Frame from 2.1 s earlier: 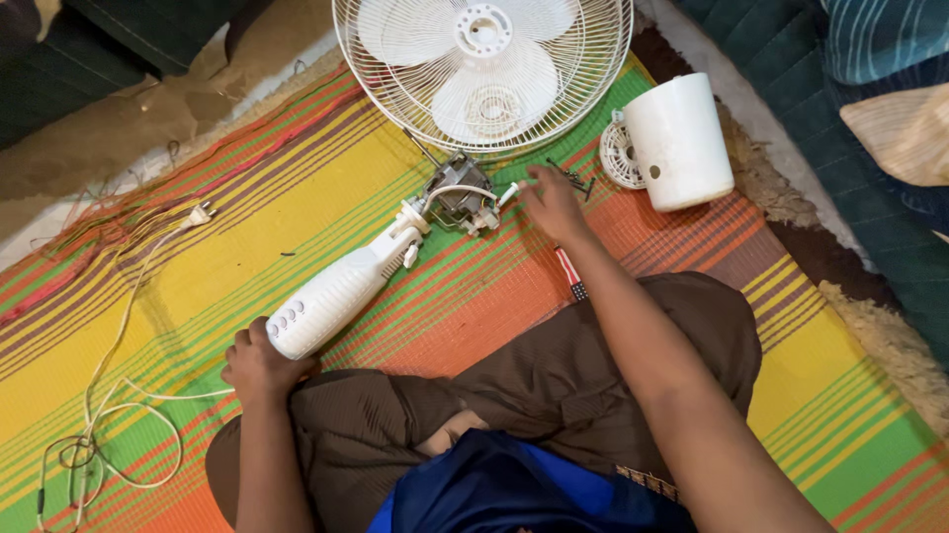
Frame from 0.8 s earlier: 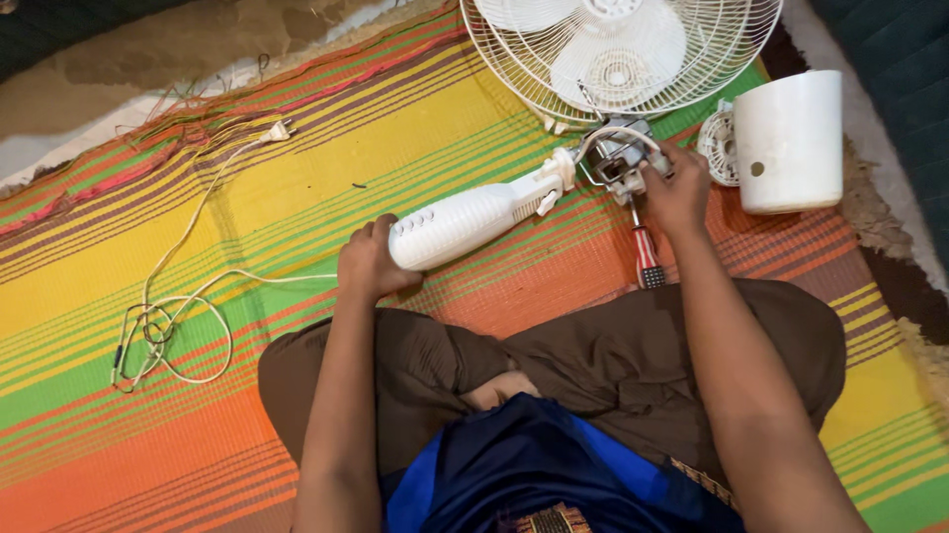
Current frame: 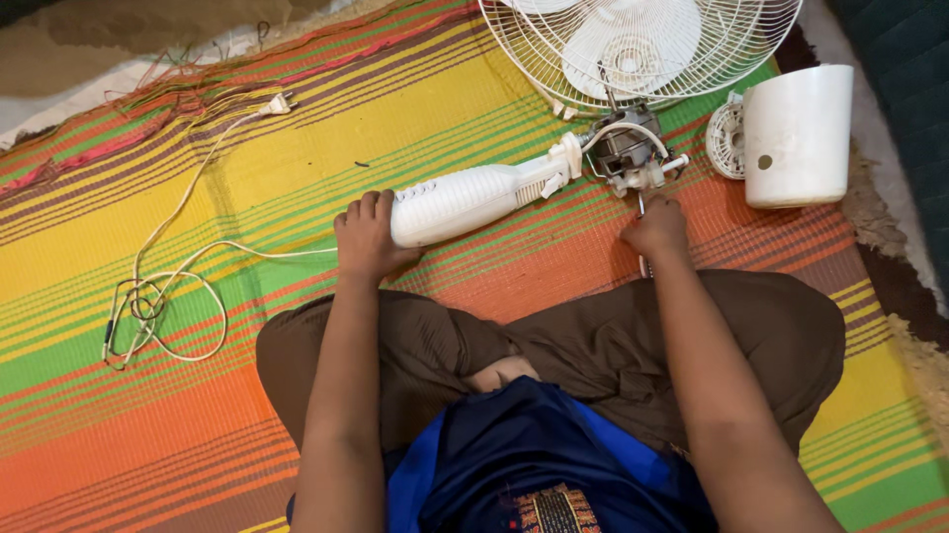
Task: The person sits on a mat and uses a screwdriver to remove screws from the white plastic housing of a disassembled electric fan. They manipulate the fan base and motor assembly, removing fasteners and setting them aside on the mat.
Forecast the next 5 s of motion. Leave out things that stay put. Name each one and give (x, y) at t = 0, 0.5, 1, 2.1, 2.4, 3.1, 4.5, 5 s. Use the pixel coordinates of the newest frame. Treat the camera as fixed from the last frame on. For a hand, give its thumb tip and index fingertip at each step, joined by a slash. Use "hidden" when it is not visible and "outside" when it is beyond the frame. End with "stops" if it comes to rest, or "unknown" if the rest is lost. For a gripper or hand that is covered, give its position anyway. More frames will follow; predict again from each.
white plastic fan stand housing: (474, 197) (472, 194) (473, 193) (485, 204) (487, 214) (489, 225) (459, 213) (460, 208)
metal fan motor assembly: (627, 148) (627, 148) (627, 148) (644, 139) (661, 144) (645, 133) (603, 112) (603, 112)
red and white screwdriver: (644, 230) (676, 219) (658, 232) (652, 247) (652, 247) (652, 247) (652, 247) (630, 254)
left hand: (418, 250)/(388, 192) (405, 255)/(387, 191) (387, 250)/(390, 192) (400, 253)/(403, 203) (407, 260)/(404, 208) (415, 277)/(412, 220) (448, 253)/(432, 192) (449, 250)/(436, 188)
right hand: (626, 233)/(653, 208) (673, 234)/(685, 227) (667, 260)/(666, 252) (653, 148)/(681, 135) (662, 153)/(712, 122) (641, 125)/(668, 94) (633, 186)/(662, 143) (632, 283)/(643, 278)

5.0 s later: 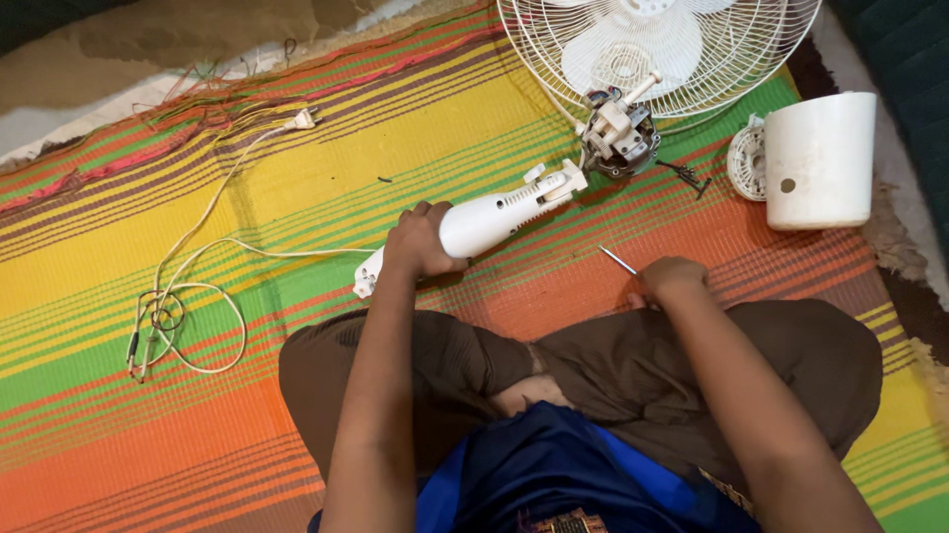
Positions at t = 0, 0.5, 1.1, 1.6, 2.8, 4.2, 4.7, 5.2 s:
red and white screwdriver: (641, 277) (585, 263) (599, 244) (582, 234) (522, 267) (530, 265) (537, 257) (522, 249)
left hand: (460, 268)/(449, 207) (461, 269)/(450, 208) (460, 270)/(450, 211) (460, 271)/(448, 210) (463, 269)/(445, 209) (476, 260)/(465, 199) stops
right hand: (642, 306)/(653, 301) (603, 269)/(603, 253) (617, 257)/(627, 228) (588, 257)/(621, 212) (524, 315)/(518, 302) (530, 312)/(536, 289) (547, 304)/(548, 277) (538, 295)/(515, 265)

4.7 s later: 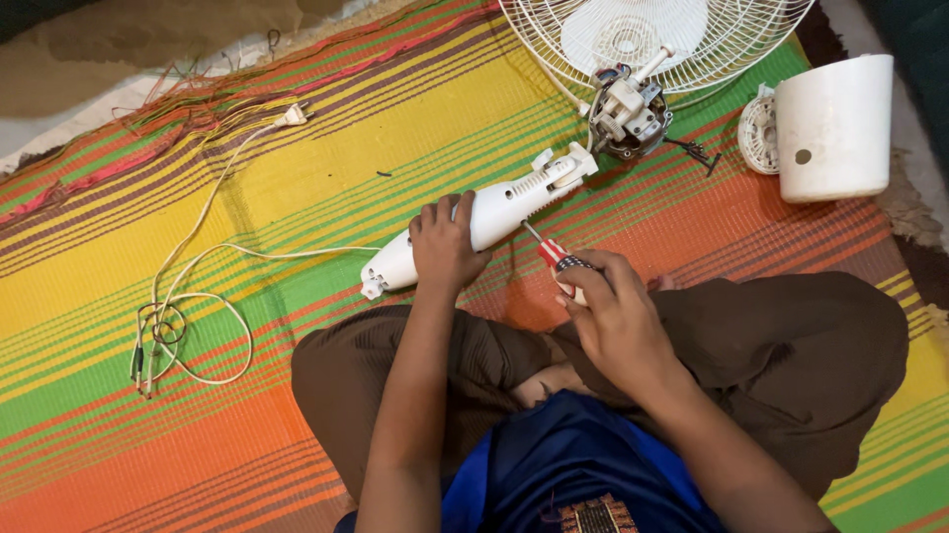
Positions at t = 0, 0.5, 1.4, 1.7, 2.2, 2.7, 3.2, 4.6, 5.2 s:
red and white screwdriver: (553, 256) (538, 249) (534, 268) (539, 271) (533, 283) (549, 275) (551, 286) (539, 273) (543, 275)
left hand: (482, 252)/(470, 192) (484, 253)/(471, 191) (519, 272)/(536, 241) (539, 272)/(538, 243) (525, 282)/(538, 254) (550, 281)/(547, 247) (541, 284)/(545, 247) (534, 284)/(538, 250) (547, 285)/(546, 255)
right hand: (562, 300)/(564, 274) (554, 293)/(529, 264) (550, 302)/(522, 269) (535, 303)/(545, 261) (567, 322)/(532, 284) (576, 315)/(556, 297) (557, 323)/(560, 286) (554, 314)/(539, 277) (542, 322)/(550, 284)

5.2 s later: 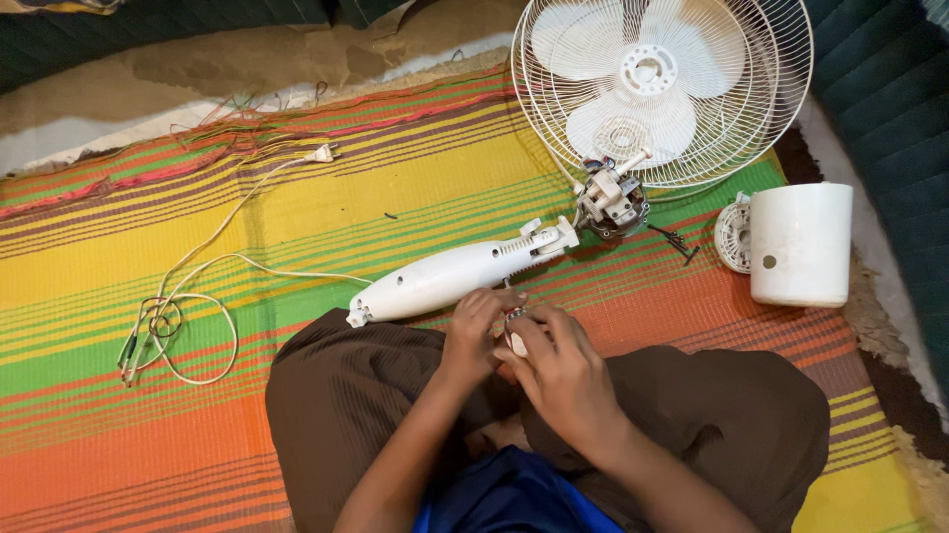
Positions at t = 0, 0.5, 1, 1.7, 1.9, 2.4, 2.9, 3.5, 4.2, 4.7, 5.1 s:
left hand: (518, 330)/(518, 300) (389, 340)/(382, 308) (293, 349)/(332, 339) (306, 450)/(315, 447) (265, 419)/(257, 414) (493, 349)/(514, 303) (493, 342)/(509, 300) (507, 344)/(509, 310) (505, 343)/(510, 306) (504, 347)/(507, 310) (506, 339)/(505, 309)
right hand: (502, 358)/(512, 322) (520, 355)/(495, 341) (523, 354)/(510, 320) (503, 346)/(518, 317) (515, 354)/(505, 335) (516, 366)/(489, 346) (530, 361)/(494, 338) (504, 380)/(493, 359) (513, 378)/(489, 359) (516, 380)/(489, 362) (497, 379)/(498, 351)

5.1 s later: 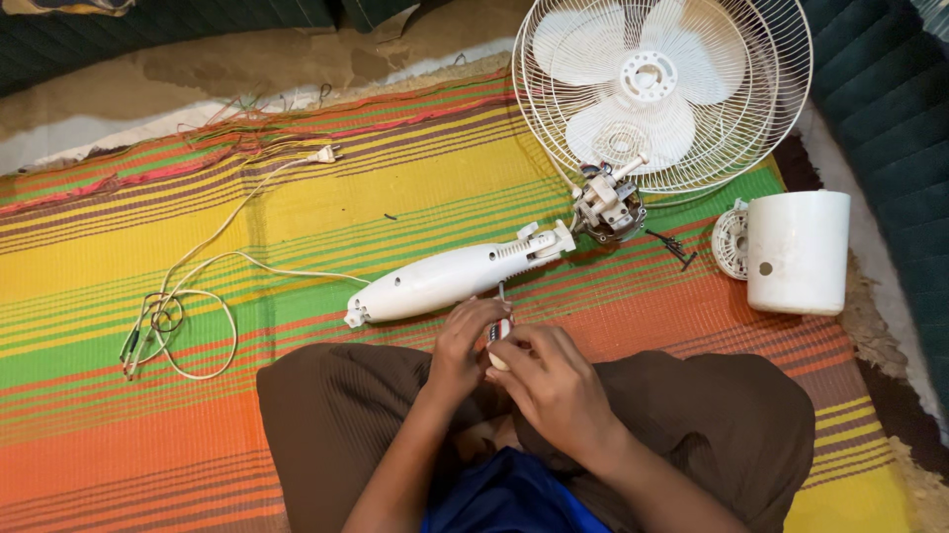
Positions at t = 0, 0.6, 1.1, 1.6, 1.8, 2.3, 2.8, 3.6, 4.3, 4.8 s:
left hand: (505, 338)/(504, 308) (507, 342)/(506, 313) (509, 346)/(510, 316) (507, 347)/(513, 316) (506, 342)/(512, 315) (499, 344)/(508, 317) (508, 351)/(509, 318) (484, 313)/(465, 260) (467, 304)/(457, 251) (468, 305)/(457, 251)
right hand: (493, 376)/(494, 348) (503, 380)/(504, 349) (496, 383)/(501, 350) (504, 384)/(498, 360) (506, 377)/(517, 346) (514, 382)/(504, 356) (512, 394)/(494, 378) (462, 382)/(489, 366) (459, 373)/(485, 365) (476, 363)/(493, 346)

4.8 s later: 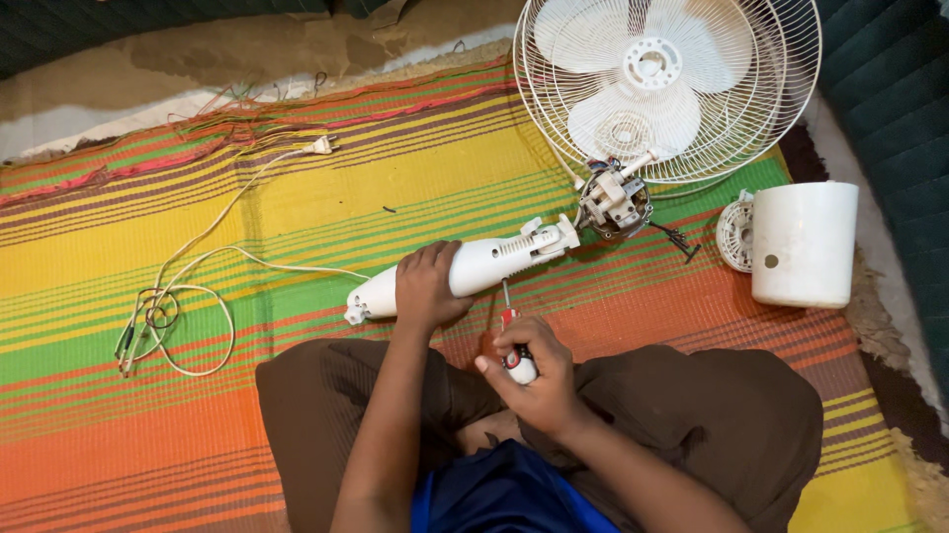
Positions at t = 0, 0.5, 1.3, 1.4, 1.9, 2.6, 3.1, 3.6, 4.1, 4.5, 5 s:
red and white screwdriver: (512, 327) (511, 327) (517, 322) (519, 326) (513, 328) (527, 330) (560, 323) (533, 315) (505, 308) (502, 298) (509, 293)
right hand: (481, 361)/(498, 344) (498, 380)/(494, 363) (535, 380)/(508, 351) (534, 381)/(507, 354) (498, 378)/(512, 339) (535, 384)/(528, 355) (579, 351)/(580, 321) (544, 346)/(545, 318) (505, 347)/(502, 316) (509, 324)/(500, 291) (522, 318)/(511, 280)

